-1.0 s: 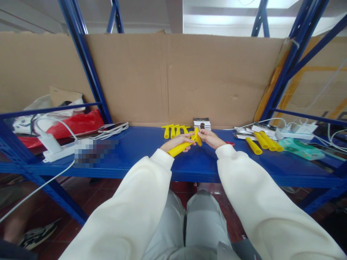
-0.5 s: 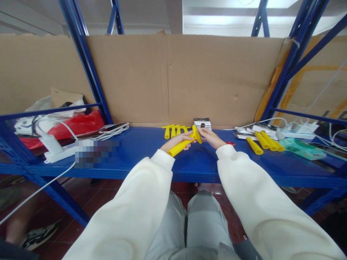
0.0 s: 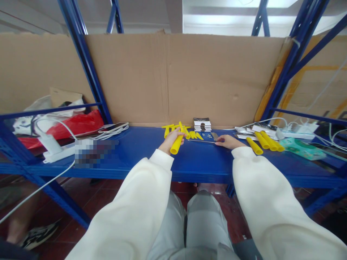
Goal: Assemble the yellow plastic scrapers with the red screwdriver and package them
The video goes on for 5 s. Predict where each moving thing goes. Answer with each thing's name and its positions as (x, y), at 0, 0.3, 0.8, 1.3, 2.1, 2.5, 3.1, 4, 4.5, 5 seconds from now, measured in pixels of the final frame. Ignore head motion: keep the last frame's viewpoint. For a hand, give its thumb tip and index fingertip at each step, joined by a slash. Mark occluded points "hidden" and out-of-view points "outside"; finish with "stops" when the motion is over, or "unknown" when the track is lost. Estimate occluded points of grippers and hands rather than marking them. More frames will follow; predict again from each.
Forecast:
red-handled screwdriver: (217, 142) (213, 142) (211, 135) stops

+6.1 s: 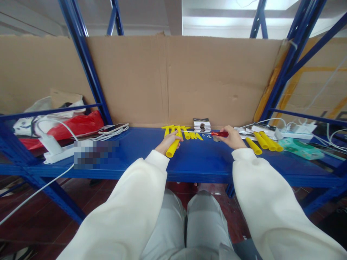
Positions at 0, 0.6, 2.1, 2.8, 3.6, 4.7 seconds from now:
right hand: (215, 135)/(219, 133) (218, 129)/(223, 131) (229, 120)/(231, 128) (227, 121)/(225, 125) (228, 120)/(226, 124) (228, 120)/(229, 129)

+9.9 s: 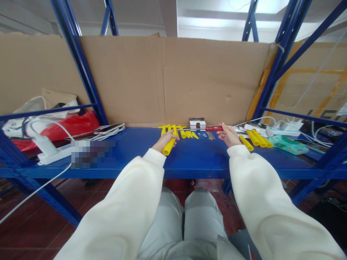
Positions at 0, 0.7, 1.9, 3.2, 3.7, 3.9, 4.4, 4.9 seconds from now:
red-handled screwdriver: (204, 129) (204, 128) (207, 128) (203, 142) stops
right hand: (219, 121)/(218, 125) (220, 120)/(221, 127) (225, 119)/(225, 127) (218, 138)/(217, 142) (216, 139)/(216, 143) unknown

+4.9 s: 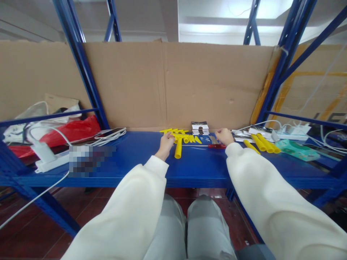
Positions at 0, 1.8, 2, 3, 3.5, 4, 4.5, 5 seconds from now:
yellow plastic scraper: (179, 147) (179, 147) (179, 147) (175, 134) (167, 133) (176, 135) (184, 139) (193, 145)
black and white packaging card: (200, 123) (199, 124) (199, 128) (194, 130) (187, 136) (187, 138) (187, 136) (187, 134)
left hand: (175, 140)/(172, 131) (175, 132)/(176, 125) (179, 137)/(176, 137) (176, 129)/(175, 130) (172, 129)/(169, 132) (181, 131)/(176, 132) (179, 131)/(178, 134) (177, 128)/(180, 134)
right hand: (215, 133)/(214, 136) (202, 124)/(206, 125) (203, 128)/(208, 129) (200, 132)/(203, 131) (194, 136)/(196, 135) (192, 138)/(194, 138) (193, 137)/(195, 137) (194, 134)/(196, 135)

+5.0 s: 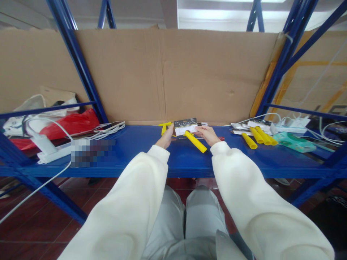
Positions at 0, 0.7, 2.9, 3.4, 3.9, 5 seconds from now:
yellow plastic scraper: (191, 138) (194, 139) (249, 129) hidden hidden hidden
black and white packaging card: (185, 127) (185, 130) (240, 121) (238, 125) (236, 129) (236, 129)
left hand: (175, 121)/(178, 127) (179, 131)/(174, 125) (176, 130)/(173, 126) (175, 130)/(174, 126) (175, 130)/(174, 125) (169, 134)/(168, 128)
right hand: (193, 127)/(194, 128) (193, 130)/(193, 127) (241, 123)/(239, 122) unknown

